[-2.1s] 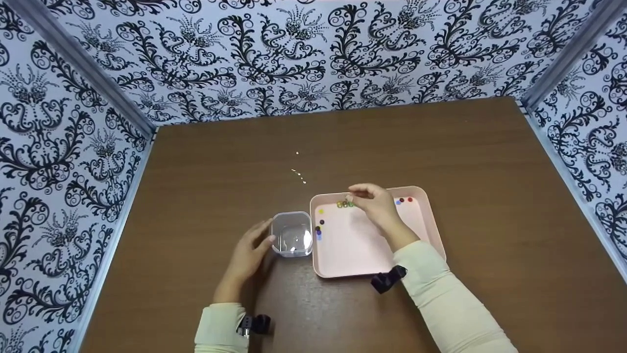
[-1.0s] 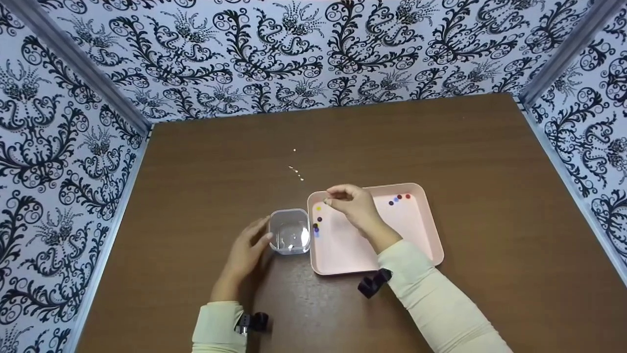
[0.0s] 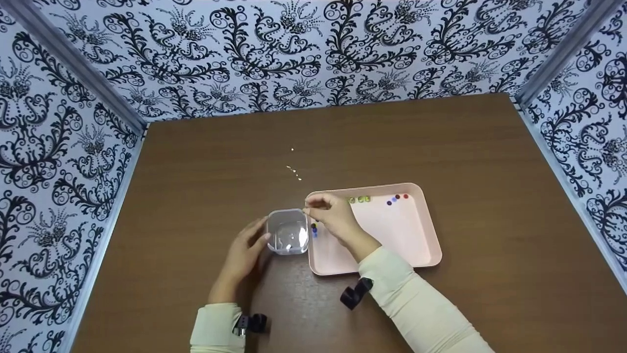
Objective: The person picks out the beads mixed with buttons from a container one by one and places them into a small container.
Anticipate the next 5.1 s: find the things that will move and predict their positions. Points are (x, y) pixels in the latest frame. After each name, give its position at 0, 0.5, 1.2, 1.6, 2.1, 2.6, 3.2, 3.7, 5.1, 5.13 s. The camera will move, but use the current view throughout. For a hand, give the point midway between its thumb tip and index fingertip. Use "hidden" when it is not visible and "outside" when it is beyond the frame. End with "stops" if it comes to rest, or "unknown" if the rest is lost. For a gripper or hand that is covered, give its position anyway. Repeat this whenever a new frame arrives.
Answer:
green glass bead: (307, 210) (301, 214) (291, 219) (286, 223) (284, 225) (284, 228) (286, 231) hidden (278, 245) (278, 245)
right hand: (307, 210) (301, 214) (292, 219) (287, 222) (284, 226) (284, 229) (285, 232) (282, 230) (296, 218) (297, 218)

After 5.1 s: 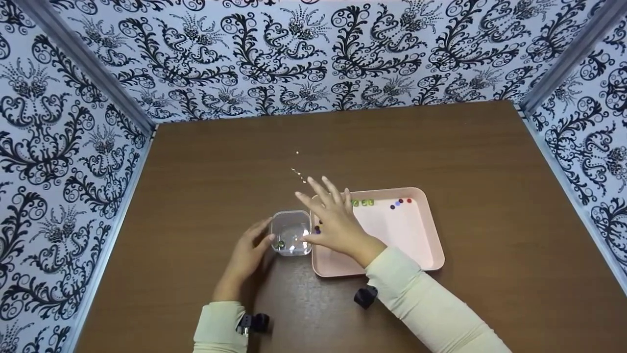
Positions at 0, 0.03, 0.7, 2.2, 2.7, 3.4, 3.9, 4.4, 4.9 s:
right hand: (300, 220) (301, 219) (319, 213) (356, 193) (361, 193) (369, 192) (373, 193) stops

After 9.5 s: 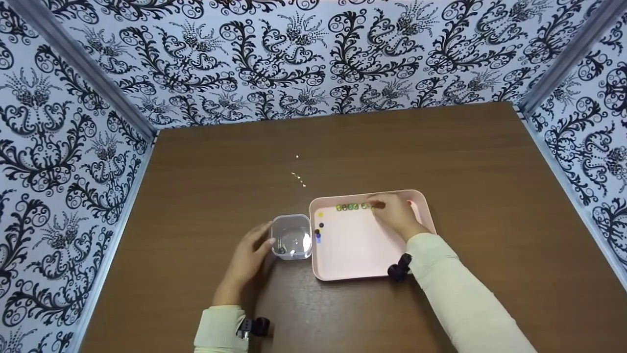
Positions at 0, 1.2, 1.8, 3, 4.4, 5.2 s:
green glass bead: (370, 206) (372, 205) (371, 203) (362, 202) (346, 205) (334, 207)
right hand: (373, 210) (374, 206) (373, 203) (363, 200) (347, 203) (334, 205)

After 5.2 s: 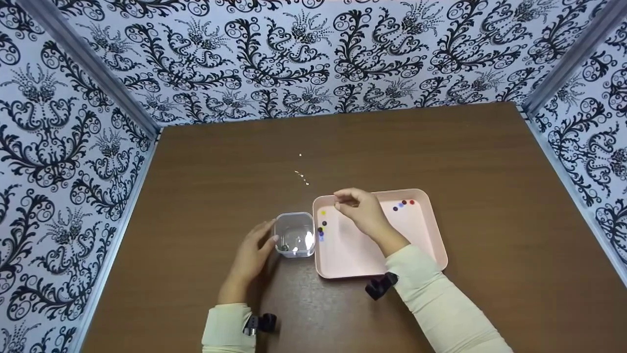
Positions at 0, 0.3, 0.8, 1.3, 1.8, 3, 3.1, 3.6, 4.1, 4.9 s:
green glass bead: (337, 205) (330, 207) (320, 212) (310, 219) (303, 224) (295, 230) (295, 231) (295, 233) (296, 232) (299, 230)
right hand: (337, 204) (331, 206) (320, 211) (309, 218) (302, 222) (294, 231) (294, 232) (293, 234) (292, 235) (301, 224)

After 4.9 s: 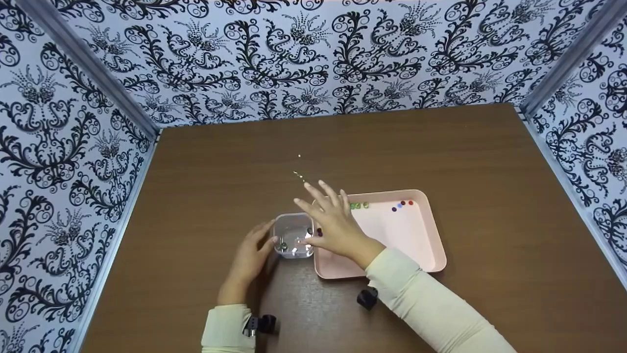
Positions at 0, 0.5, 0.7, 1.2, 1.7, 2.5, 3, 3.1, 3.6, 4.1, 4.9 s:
right hand: (300, 224) (309, 218) (312, 218) (321, 213) (330, 209) (341, 204) (348, 202) (350, 202) (355, 200) (359, 199) (368, 201)

